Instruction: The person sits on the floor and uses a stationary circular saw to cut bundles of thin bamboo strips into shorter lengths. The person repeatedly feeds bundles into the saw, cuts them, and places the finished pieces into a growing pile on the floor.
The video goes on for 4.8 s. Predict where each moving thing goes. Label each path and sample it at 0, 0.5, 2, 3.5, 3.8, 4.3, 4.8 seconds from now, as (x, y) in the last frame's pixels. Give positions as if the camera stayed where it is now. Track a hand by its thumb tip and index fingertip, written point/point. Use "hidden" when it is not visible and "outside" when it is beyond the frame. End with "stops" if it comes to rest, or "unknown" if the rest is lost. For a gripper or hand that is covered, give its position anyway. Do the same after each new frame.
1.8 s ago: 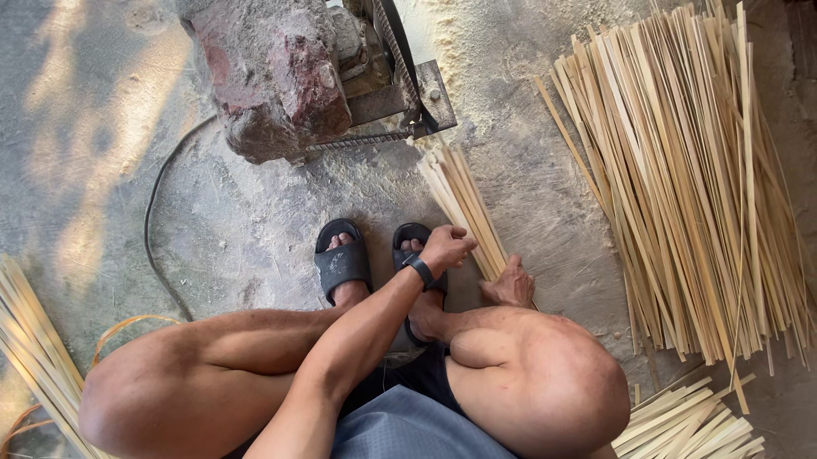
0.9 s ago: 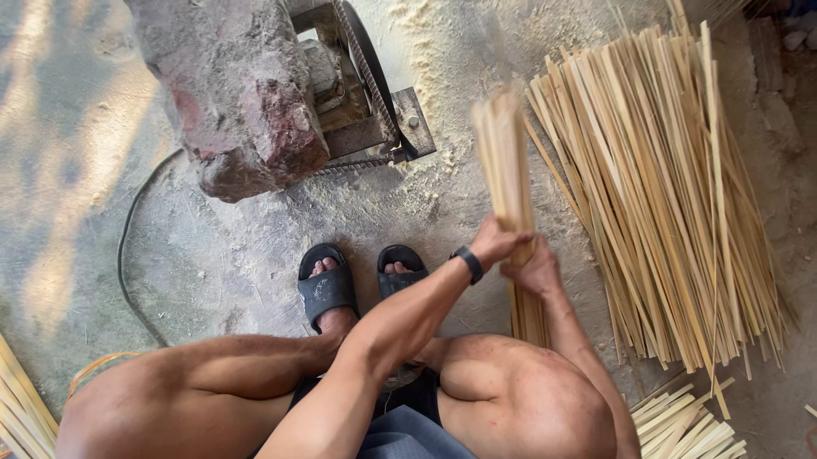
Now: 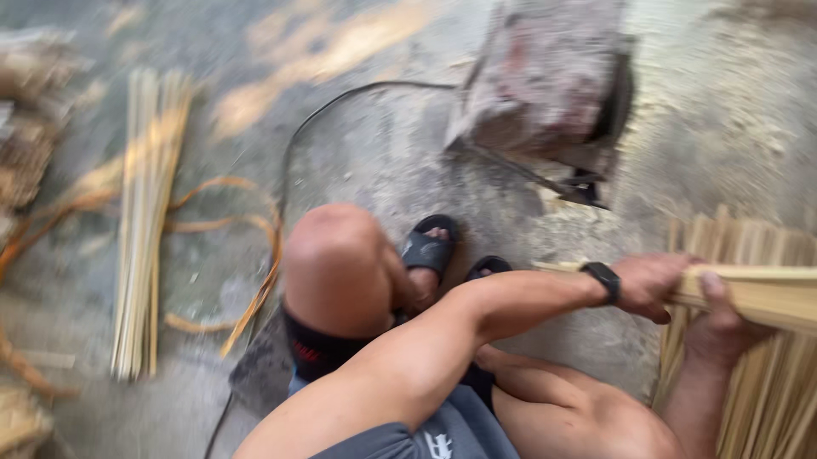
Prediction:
bundle of pale bamboo strips: (747, 293) (606, 109) (167, 134) stops
orange plastic strap: (262, 223) (262, 223) (252, 260) (322, 170) stops
bundle of tan bamboo strips: hidden hidden hidden hidden hidden (705, 323) (721, 348)
left hand: (673, 329)/(699, 261) (539, 131)/(548, 101) (261, 280)/(247, 276) (542, 297)/(546, 279) (567, 331)/(573, 318) (570, 333)/(568, 323) (595, 318)/(584, 308)
right hand: (709, 280)/(746, 271) (586, 128)/(568, 104) (516, 251)/(524, 236) (689, 330)/(745, 316) (658, 337)/(735, 327) (698, 347)/(737, 341) (710, 348)/(762, 352)

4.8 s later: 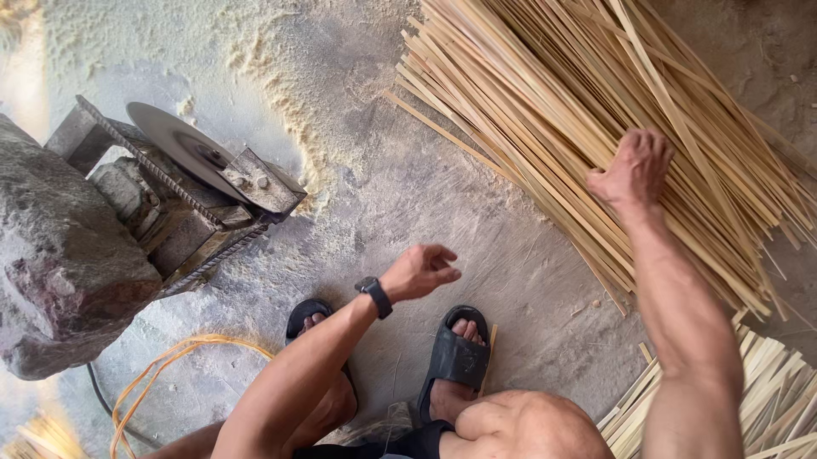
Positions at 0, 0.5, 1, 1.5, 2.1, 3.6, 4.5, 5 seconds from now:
bundle of tan bamboo strips: (600, 159) (497, 183) (444, 215) (401, 191) (395, 235) (466, 268) (456, 275) (419, 381)
left hand: (459, 272)/(454, 259) (506, 195)/(503, 160) (450, 209)/(458, 191) (410, 190)/(426, 165) (390, 239)/(413, 210) (470, 285)/(479, 192) (589, 364)/(509, 51) outside/(477, 310)
right hand: (594, 165)/(631, 132) (527, 246)/(547, 216) (527, 227)/(579, 162) (577, 196)/(625, 145) (537, 221)/(558, 214) (457, 336)/(485, 276) (379, 345)/(402, 194) (327, 375)/(380, 312)

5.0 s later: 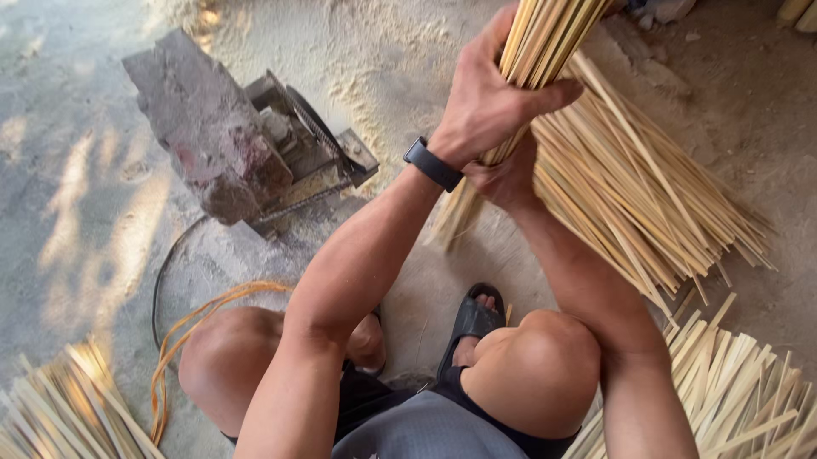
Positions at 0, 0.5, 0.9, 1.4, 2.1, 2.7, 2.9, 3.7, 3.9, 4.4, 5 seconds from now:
bundle of tan bamboo strips: (517, 102) (455, 263) (413, 259) (401, 259) (393, 251) (394, 246) (395, 250) (384, 236) (391, 243) stops
single thin bamboo strip: hidden hidden (426, 241) (412, 222) (379, 195) hidden hidden hidden hidden hidden hidden
left hand: (578, 90)/(555, 18) (412, 194)/(414, 190) (383, 218)/(395, 212) (369, 218)/(384, 215) (360, 214)/(367, 214) (366, 201)/(377, 196) (365, 201)/(377, 199) (350, 209)/(364, 197) (362, 209)/(367, 207) (362, 201)/(372, 197) (359, 202)/(363, 193)
right hand: (450, 154)/(489, 106) (465, 307)/(469, 281) (414, 237)/(417, 232) (409, 220)/(404, 211) (372, 190)/(372, 183) (395, 221)/(394, 217) (392, 228)/(392, 222) (378, 194)/(377, 185) (374, 190)/(373, 181) (399, 218)/(396, 213) (405, 213)/(408, 209)

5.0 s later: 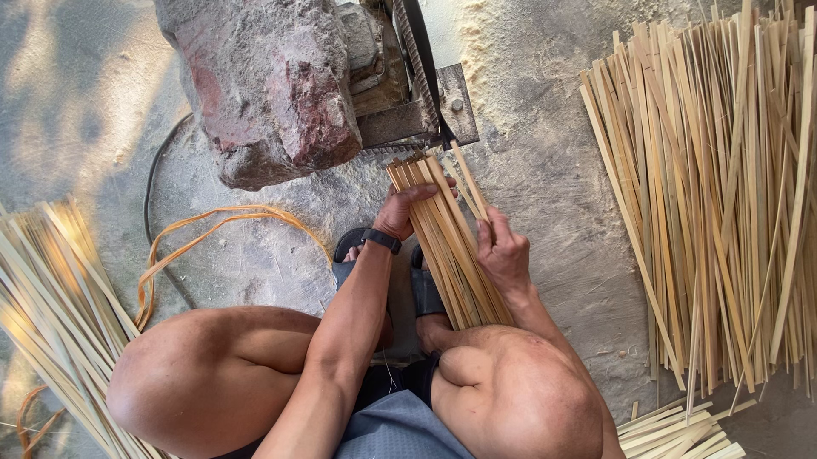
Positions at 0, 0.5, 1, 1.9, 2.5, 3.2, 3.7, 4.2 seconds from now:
left hand: (432, 188)/(439, 169) (430, 192)/(436, 186) (426, 192)/(433, 189) (425, 193)/(434, 189) (432, 194)/(445, 183) (429, 192)/(435, 187) stops
right hand: (483, 222)/(487, 213) (455, 169)/(457, 155) (467, 228)/(471, 224) (460, 184)/(462, 170) (475, 218)/(476, 209) (479, 224)/(488, 209) (471, 198)/(471, 193) (473, 198)/(476, 193)

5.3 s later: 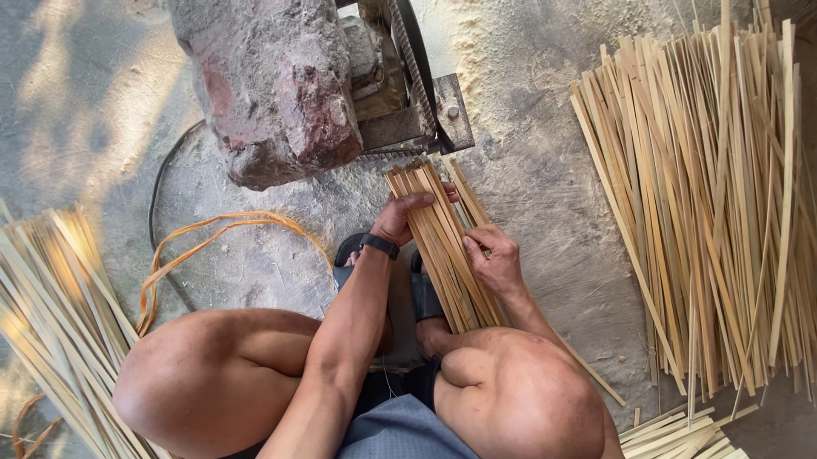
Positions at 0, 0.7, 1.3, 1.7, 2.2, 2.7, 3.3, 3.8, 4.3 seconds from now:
left hand: (429, 199)/(443, 185) (428, 196)/(425, 185) (426, 198)/(430, 192) (428, 196)/(426, 186) (431, 194)/(432, 187) (428, 196)/(433, 190) (430, 197)/(440, 187) (428, 197)/(430, 192) (431, 197)/(434, 172)
right hand: (466, 237)/(466, 227) (454, 182)/(456, 186) (458, 228)/(464, 221) (455, 182)/(456, 177) (470, 228)/(481, 212) (451, 178)/(453, 169) (475, 212)/(474, 206) (461, 188)/(461, 181) (461, 193)/(462, 186)

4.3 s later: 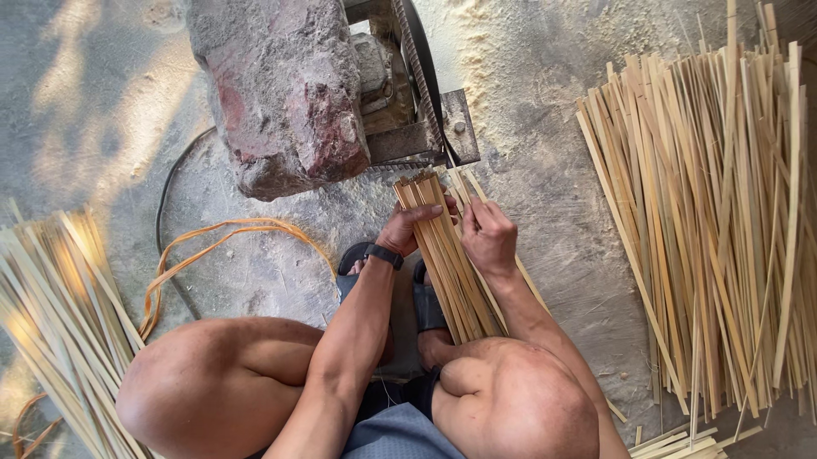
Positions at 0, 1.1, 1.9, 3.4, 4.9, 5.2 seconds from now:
left hand: (438, 210)/(442, 185) (437, 206)/(439, 186) (443, 210)/(446, 202) (446, 206)/(444, 195) (449, 211)/(448, 202) (450, 206)/(444, 190)
right hand: (468, 207)/(469, 199) (465, 199)/(465, 203) (479, 242)/(480, 235) (474, 215)/(476, 204) (473, 213)/(473, 208) (465, 249)/(469, 232)

